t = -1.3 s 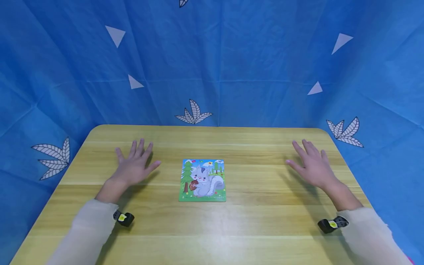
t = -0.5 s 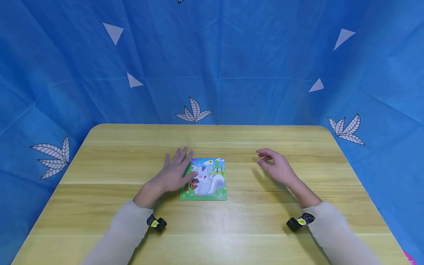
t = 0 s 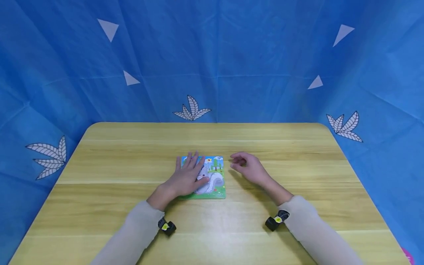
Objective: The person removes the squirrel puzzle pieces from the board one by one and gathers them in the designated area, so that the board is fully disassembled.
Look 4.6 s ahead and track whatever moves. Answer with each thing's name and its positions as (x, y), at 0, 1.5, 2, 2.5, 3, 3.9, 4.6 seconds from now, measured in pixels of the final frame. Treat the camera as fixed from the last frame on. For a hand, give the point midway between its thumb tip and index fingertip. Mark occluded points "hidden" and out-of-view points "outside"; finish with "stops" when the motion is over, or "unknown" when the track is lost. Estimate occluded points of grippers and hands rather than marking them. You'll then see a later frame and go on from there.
puzzle piece with small trees: (216, 163) (216, 163) (216, 163) (215, 163) (214, 163) (215, 162) (233, 157)
right hand: (232, 161) (218, 161) (218, 161) (218, 161) (218, 161) (221, 157) (239, 152)

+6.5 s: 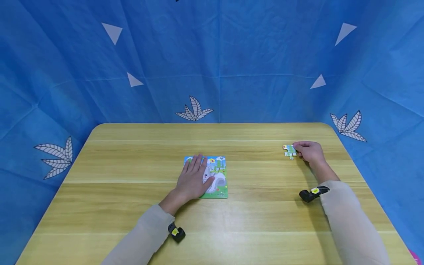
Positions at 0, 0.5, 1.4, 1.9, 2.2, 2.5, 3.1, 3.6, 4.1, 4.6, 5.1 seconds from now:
right hand: (294, 145) (294, 145) (275, 142) (252, 148) (242, 151) (228, 157) (216, 162) stops

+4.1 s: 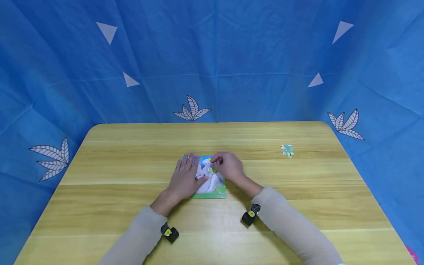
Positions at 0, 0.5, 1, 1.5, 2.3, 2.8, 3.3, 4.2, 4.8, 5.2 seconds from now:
puzzle piece with sky and squirrel ear: (205, 162) (205, 162) (205, 162) (205, 162) (205, 162) (203, 163) (204, 162) (202, 162) (206, 160) (219, 155)
right hand: (212, 164) (212, 164) (213, 164) (213, 164) (212, 164) (212, 164) (211, 162) (211, 161) (215, 160) (228, 152)

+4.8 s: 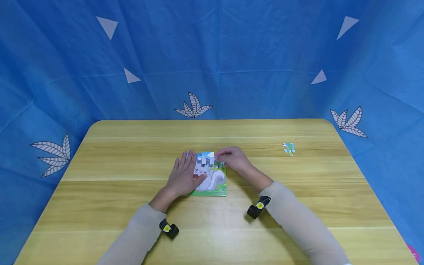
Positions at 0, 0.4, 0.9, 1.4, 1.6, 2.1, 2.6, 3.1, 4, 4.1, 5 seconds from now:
puzzle piece with sky and squirrel ear: (207, 158) (220, 152) (249, 145) (273, 143) (275, 145) (273, 147) stops
right hand: (217, 157) (229, 150) (258, 143) (281, 141) (282, 142) (281, 145) (281, 142) (262, 143) (226, 152) (221, 153) (199, 163)

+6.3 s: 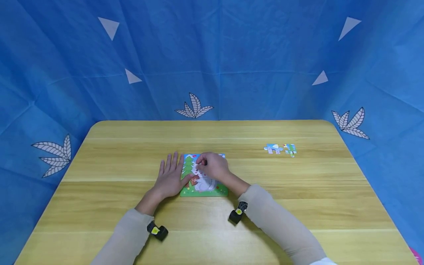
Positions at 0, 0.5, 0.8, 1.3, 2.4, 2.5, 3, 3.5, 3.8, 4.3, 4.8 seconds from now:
puzzle piece with large green treetop: (190, 162) (190, 162) (190, 163) (191, 162) (194, 162) (195, 161) (208, 155) (229, 149) (243, 147) (257, 147) (257, 147)
right hand: (199, 166) (199, 165) (198, 166) (197, 162) (201, 157) (201, 157) (213, 148) (234, 143) (247, 141) (261, 141) (261, 142)

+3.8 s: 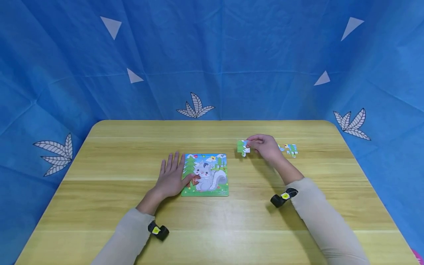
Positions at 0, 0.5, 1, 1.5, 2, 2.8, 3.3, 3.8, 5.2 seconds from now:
puzzle piece with large green treetop: (244, 147) (258, 147) stops
right hand: (249, 141) (262, 141) (262, 142) (262, 142) (250, 146) (225, 165) (223, 169) stops

